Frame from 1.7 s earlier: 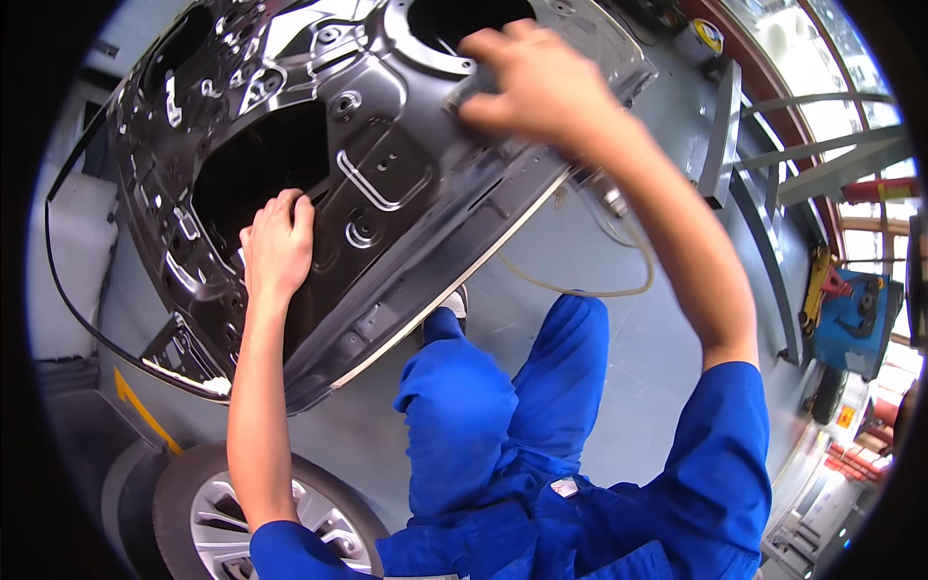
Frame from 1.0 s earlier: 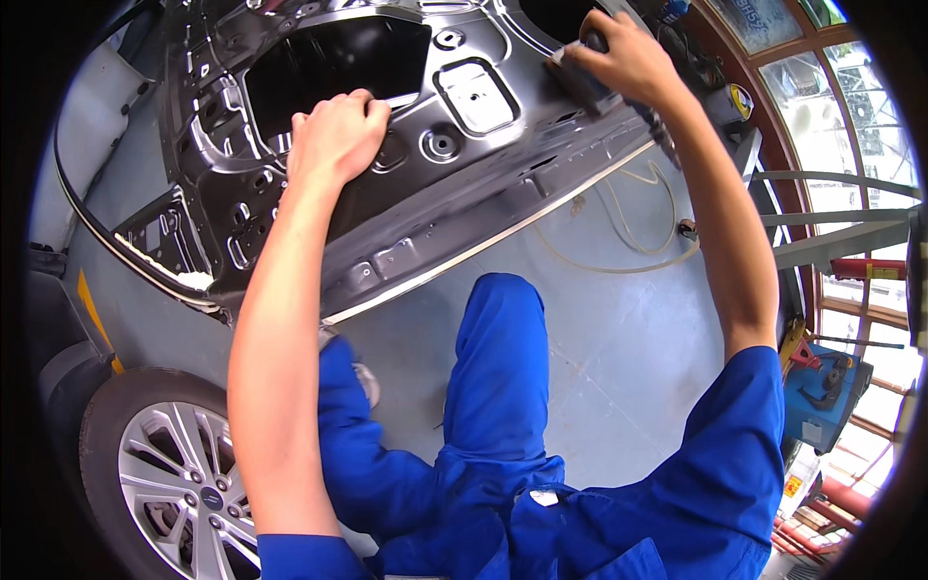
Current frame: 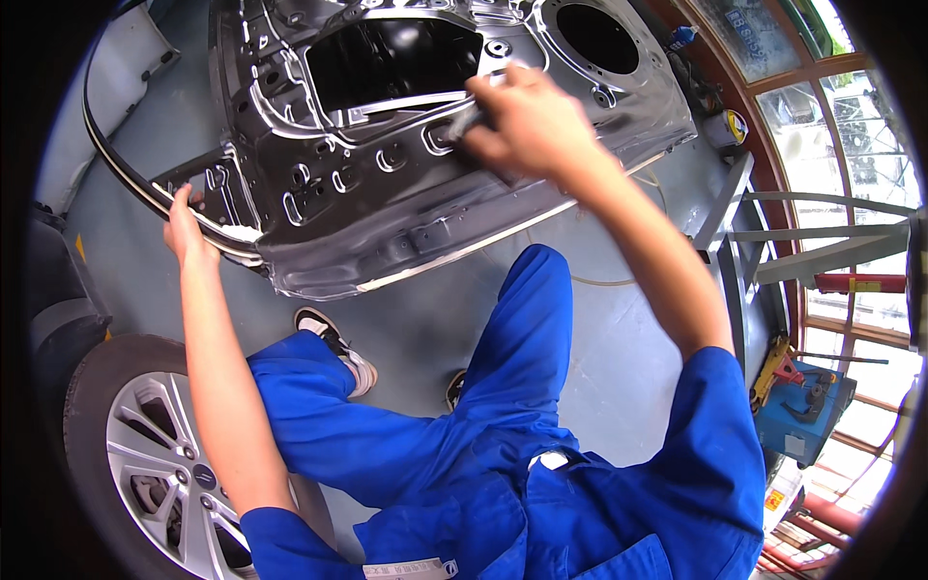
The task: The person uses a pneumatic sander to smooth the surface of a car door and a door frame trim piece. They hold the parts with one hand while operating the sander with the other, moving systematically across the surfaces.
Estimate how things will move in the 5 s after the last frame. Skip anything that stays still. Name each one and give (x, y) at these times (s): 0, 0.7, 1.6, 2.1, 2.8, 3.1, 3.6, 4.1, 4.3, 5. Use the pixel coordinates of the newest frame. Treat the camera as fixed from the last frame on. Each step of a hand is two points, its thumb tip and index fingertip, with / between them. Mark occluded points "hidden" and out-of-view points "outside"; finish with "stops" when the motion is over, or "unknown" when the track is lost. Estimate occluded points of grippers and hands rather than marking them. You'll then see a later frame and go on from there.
pneumatic palm sander: (476, 130) (356, 199) hidden hidden (301, 181) (296, 149) (468, 125) (422, 122) (502, 111) (386, 132)
left hand: (189, 185)/(194, 192) (197, 172)/(199, 176) (191, 171)/(196, 178) (169, 188)/(187, 169) (170, 196)/(183, 173) (170, 201)/(185, 176) (170, 198)/(184, 177) (168, 202)/(183, 184) (170, 198)/(186, 181) (174, 200)/(190, 182)
right hand: (474, 131)/(483, 93) (355, 225)/(354, 183) (267, 236)/(260, 197) (265, 219)/(267, 174) (312, 183)/(318, 135) (299, 174)/(303, 131) (459, 105)/(471, 67) (410, 112)/(423, 74) (479, 88)/(495, 55) (371, 126)/(382, 80)

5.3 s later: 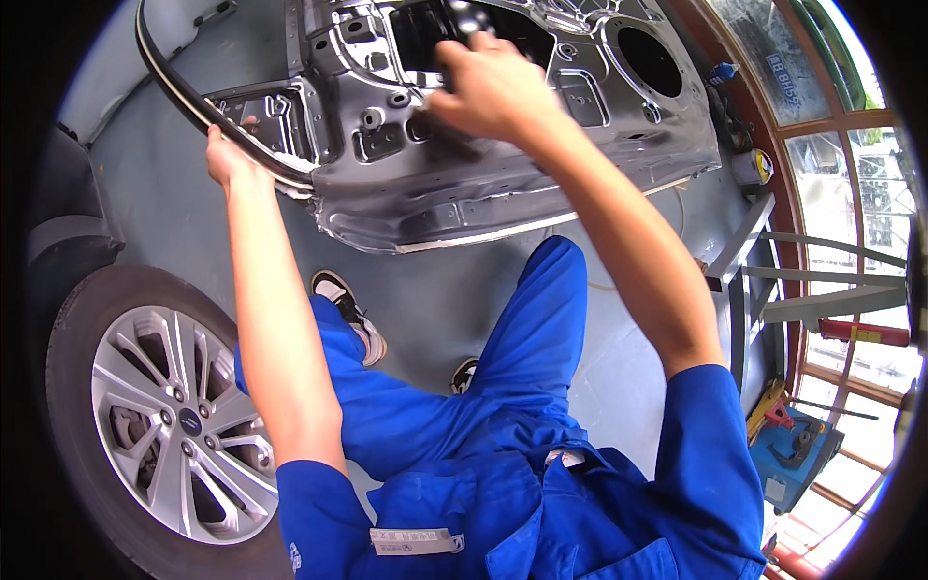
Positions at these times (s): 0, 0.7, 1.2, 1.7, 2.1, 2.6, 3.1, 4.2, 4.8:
pneumatic palm sander: (450, 96) (331, 89) (401, 113) (475, 101) (418, 117) (620, 106) (630, 110) (610, 80) (620, 99)
left hand: (211, 132)/(230, 118) (224, 132)/(246, 117) (222, 137)/(240, 122) (217, 138)/(238, 122) (215, 129)/(237, 114) (242, 104)/(245, 118) (237, 112)/(242, 123) (237, 121)/(243, 128) (235, 122)/(241, 129)
right hand: (437, 95)/(450, 59) (305, 87)/(325, 50) (388, 93)/(406, 60) (468, 78)/(488, 53) (417, 102)/(437, 72) (616, 80)/(631, 64) (628, 76)/(642, 65) (613, 62)/(629, 51) (615, 65)/(630, 51)

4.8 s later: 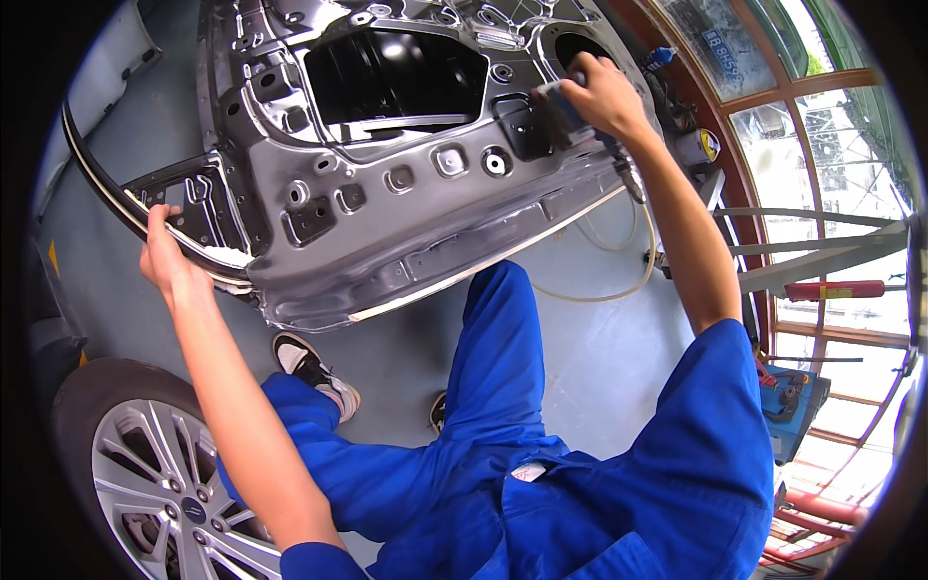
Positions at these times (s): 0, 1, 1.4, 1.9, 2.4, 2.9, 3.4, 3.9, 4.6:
pneumatic palm sander: (566, 113) (591, 94) (570, 92) (601, 76) (566, 81) (553, 62) (521, 118) (541, 101) (535, 124)
right hand: (558, 78)/(573, 58) (584, 62)/(596, 52) (569, 64)/(583, 52) (595, 57)/(612, 41) (564, 56)/(574, 41) (542, 45)/(560, 28) (513, 87)/(535, 59) (525, 74)/(550, 49) (529, 97)/(546, 69)

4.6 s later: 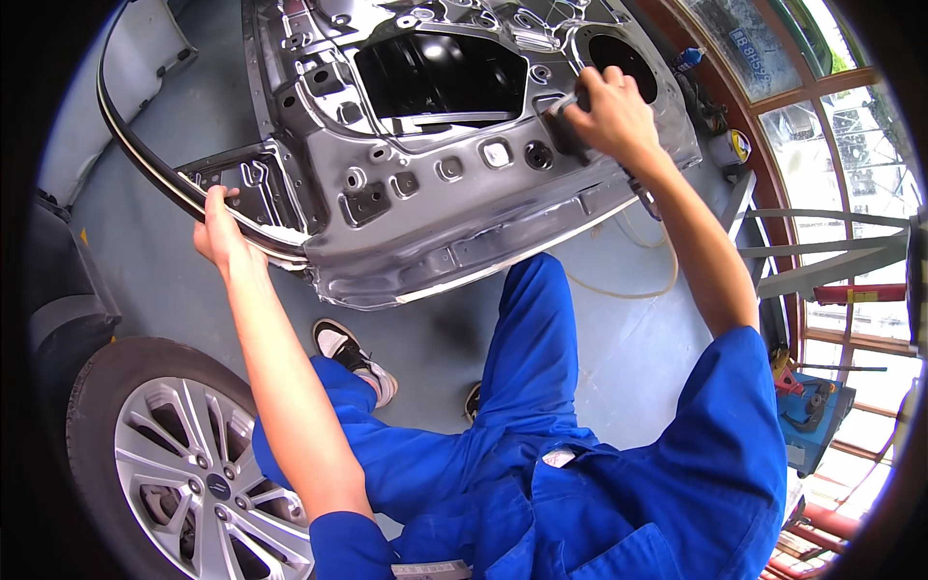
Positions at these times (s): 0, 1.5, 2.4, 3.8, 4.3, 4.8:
pneumatic palm sander: (574, 122) (540, 114) (501, 117) (442, 109) (428, 111) (416, 142)
right hand: (568, 96)/(583, 70) (533, 114)/(551, 91) (489, 112)/(508, 82) (440, 116)/(457, 83) (425, 121)/(437, 88) (411, 144)/(424, 104)

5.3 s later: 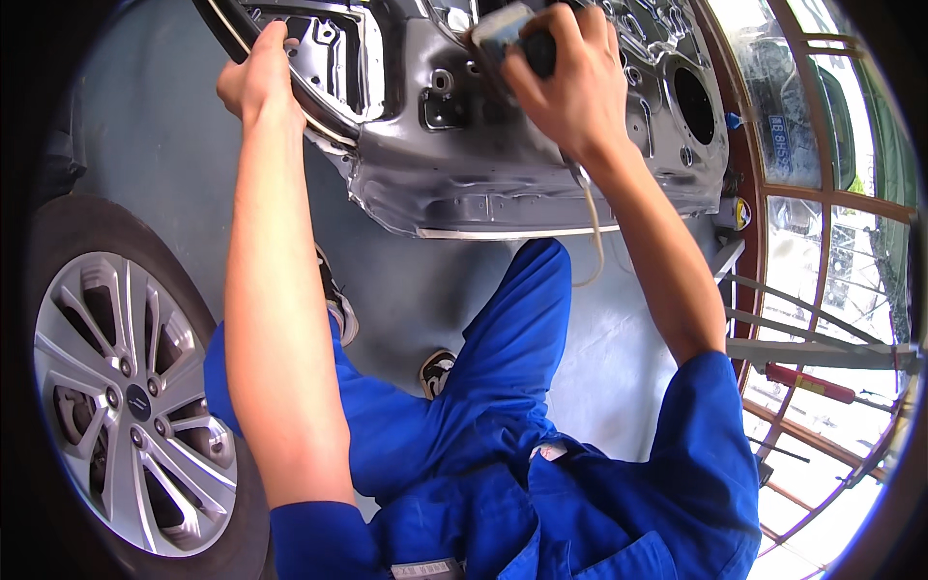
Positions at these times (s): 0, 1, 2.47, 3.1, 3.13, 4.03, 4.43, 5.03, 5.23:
pneumatic palm sander: (516, 49) (454, 80) (459, 19) outside outside outside outside outside outside
left hand: (285, 27)/(282, 34) (282, 23)/(272, 37) (281, 12)/(285, 28) (296, 22)/(288, 40) (293, 29)/(286, 45) (309, 82)/(294, 101) (318, 90)/(300, 107) stops
right hand: (501, 57)/(531, 25) (448, 86)/(478, 48) (446, 1)/outside outside outside outside outside outside outside

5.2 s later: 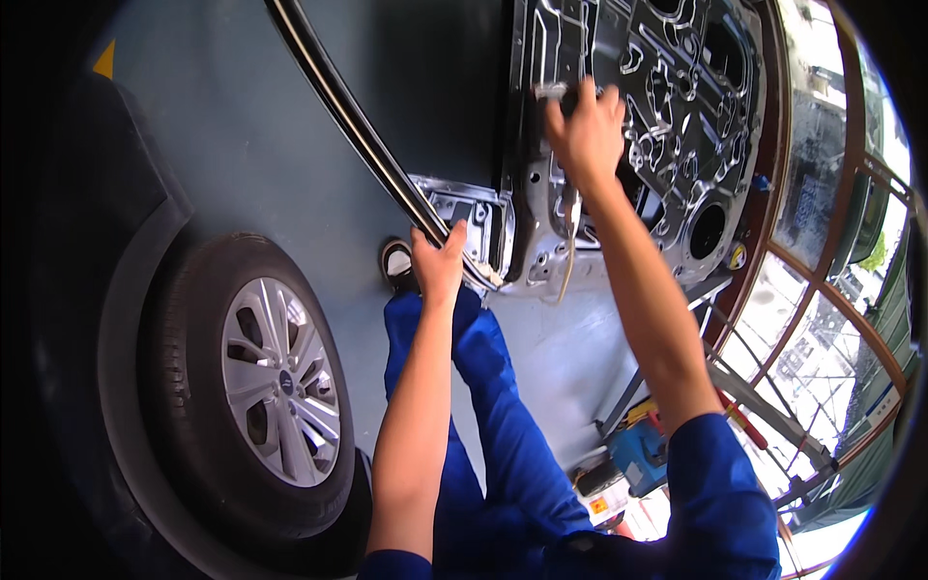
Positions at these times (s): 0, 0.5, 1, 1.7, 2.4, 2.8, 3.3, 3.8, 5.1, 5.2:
pneumatic palm sander: (560, 113) (545, 124) (550, 133) (561, 89) (556, 118) (563, 64) (552, 79) (542, 92) (536, 128) (538, 112)
left hand: (462, 222)/(439, 219) (448, 226)/(425, 221) (453, 247)/(435, 236) (362, 137)/(342, 141) (358, 143)/(343, 142) (357, 145)/(343, 142) (352, 150)/(337, 147) (353, 147)/(339, 143) stops
right hand: (549, 110)/(577, 94) (536, 122)/(559, 113) (540, 128)/(561, 123) (549, 88)/(569, 86) (543, 117)/(563, 116) (555, 63)/(574, 63) (531, 105)/(589, 75) (520, 112)/(557, 85) (518, 140)/(554, 117) (522, 125)/(559, 102)

